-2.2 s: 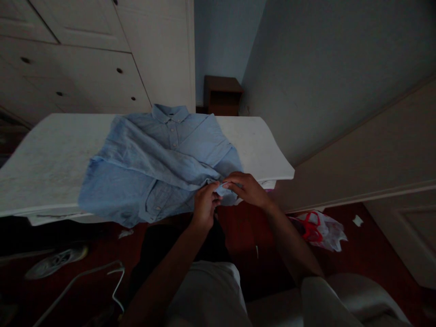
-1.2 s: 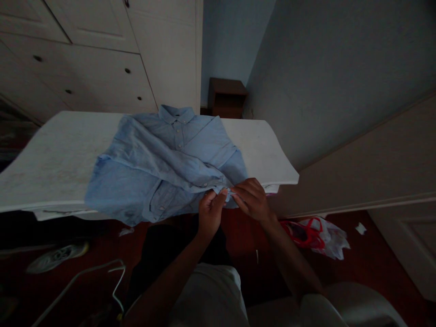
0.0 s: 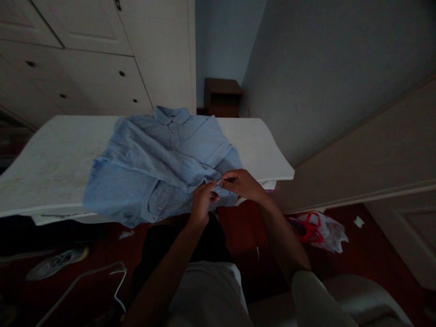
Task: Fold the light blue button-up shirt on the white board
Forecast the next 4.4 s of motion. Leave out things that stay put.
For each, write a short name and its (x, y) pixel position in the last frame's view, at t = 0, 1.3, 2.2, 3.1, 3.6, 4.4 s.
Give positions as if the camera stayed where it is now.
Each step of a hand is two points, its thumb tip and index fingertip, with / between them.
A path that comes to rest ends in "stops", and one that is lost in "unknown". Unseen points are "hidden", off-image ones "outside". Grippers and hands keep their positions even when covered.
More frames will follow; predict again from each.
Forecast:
left hand: (217, 182)/(217, 188) (216, 188)/(220, 192) (220, 196)/(222, 196) (168, 201)/(175, 202) (144, 168)/(147, 174) (137, 181)/(139, 186)
right hand: (220, 183)/(222, 188) (225, 195)/(219, 194) (222, 192)/(216, 192) (206, 178)/(206, 171) (186, 165)/(185, 164) (187, 160)/(191, 157)

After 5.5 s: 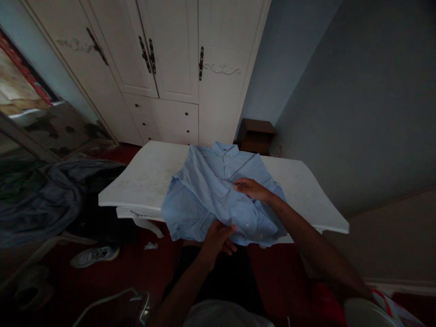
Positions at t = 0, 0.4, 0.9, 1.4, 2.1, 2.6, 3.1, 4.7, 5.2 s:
left hand: (237, 224)/(231, 224) (246, 229)/(244, 243) (245, 241)/(240, 234) (249, 245)/(252, 254) (216, 206)/(218, 200) (214, 202)/(214, 200) (206, 191)/(207, 193) (185, 165)/(182, 167) (186, 160)/(183, 160)
right hand: (233, 188)/(233, 185) (213, 181)/(213, 176) (217, 172)/(215, 173) (221, 187)/(217, 185) (215, 188)/(216, 190) (239, 183)/(238, 186) (258, 188)/(254, 190) (212, 170)/(210, 168) (199, 156)/(196, 151)

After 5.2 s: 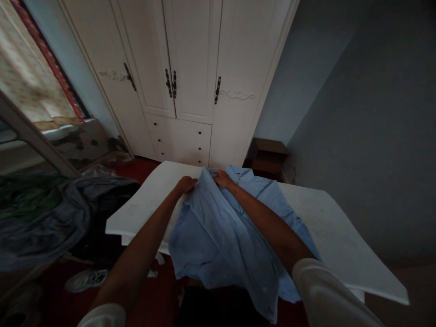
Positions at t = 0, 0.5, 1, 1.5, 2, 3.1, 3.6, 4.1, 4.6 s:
left hand: (199, 183)/(196, 182) (197, 182)/(197, 188) (186, 209)/(180, 216) (188, 197)/(181, 192) (207, 211)/(200, 194) (210, 213)/(202, 194) (236, 244)/(233, 246) (272, 295)/(267, 290) (265, 296)/(262, 275)
right hand: (212, 179)/(210, 174) (205, 171)/(203, 171) (207, 170)/(205, 170) (211, 173)/(211, 172) (221, 200)/(228, 197) (269, 260)/(273, 261) (280, 261)/(281, 260) (279, 290)/(277, 276) (282, 280)/(283, 275)

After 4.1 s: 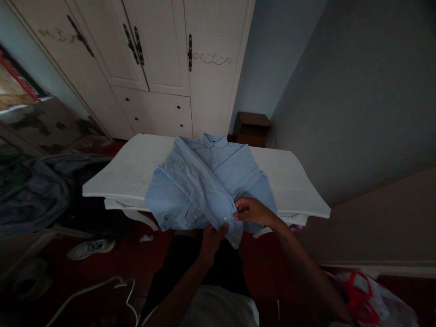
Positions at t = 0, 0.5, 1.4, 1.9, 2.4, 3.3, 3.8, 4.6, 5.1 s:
light blue button-up shirt: (211, 185) (210, 186) (210, 187) (211, 188) (210, 189) (210, 203) (210, 205) (208, 193) (212, 191)
left hand: (229, 223)/(229, 223) (222, 222)/(224, 213) (225, 224)/(230, 221) (230, 227)/(231, 225) unknown
right hand: (235, 219)/(236, 211) (235, 210)/(239, 209) (241, 226)/(248, 225) (243, 224)/(249, 223) (269, 225)/(273, 224) (271, 246)/(270, 244) (273, 254)/(270, 249) (265, 211)/(263, 209) (245, 155)/(249, 153)

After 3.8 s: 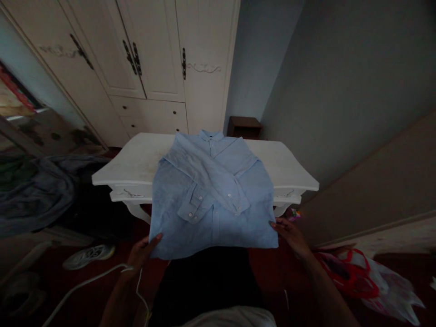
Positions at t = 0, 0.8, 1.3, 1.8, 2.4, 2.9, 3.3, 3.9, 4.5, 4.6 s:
light blue button-up shirt: (213, 187) (210, 173) (212, 180) (211, 182) (211, 182) (212, 179) (211, 172) (209, 177) (210, 178) (210, 180)
left hand: (163, 235)/(162, 236) (171, 172)/(169, 170) (180, 141)/(174, 140) (185, 135)/(182, 137) (184, 134)/(180, 134) (177, 138)/(172, 136) (159, 196)/(160, 193) (168, 215)/(161, 209) (167, 219)/(162, 218) (163, 222)/(160, 220)
right hand: (272, 223)/(270, 222) (262, 186)/(260, 187) (240, 145)/(244, 144) unknown

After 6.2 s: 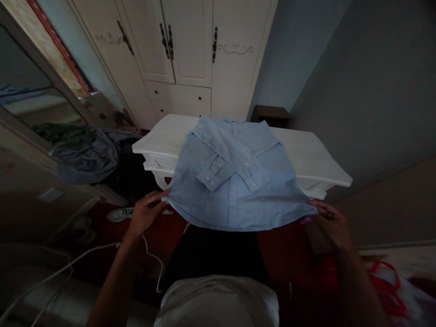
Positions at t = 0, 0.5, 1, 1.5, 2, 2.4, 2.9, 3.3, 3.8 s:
light blue button-up shirt: (232, 171) (231, 180) (234, 176) (233, 175) (234, 167) (233, 160) (231, 166) (231, 170) (231, 176)
left hand: (169, 202)/(170, 193) (149, 212)/(155, 209) (135, 208)/(142, 205) (142, 195)/(147, 192) (143, 184)/(135, 179) (155, 165)/(147, 150) (154, 180)/(163, 171) (169, 192)/(179, 196) (187, 213)/(203, 195)
right hand: (307, 212)/(306, 203) (332, 225)/(327, 223) (354, 217)/(354, 216) (327, 214)/(317, 213) (343, 186)/(333, 194) (331, 171)/(318, 170) (314, 191)/(289, 190) (292, 200)/(277, 204) (289, 209)/(262, 200)

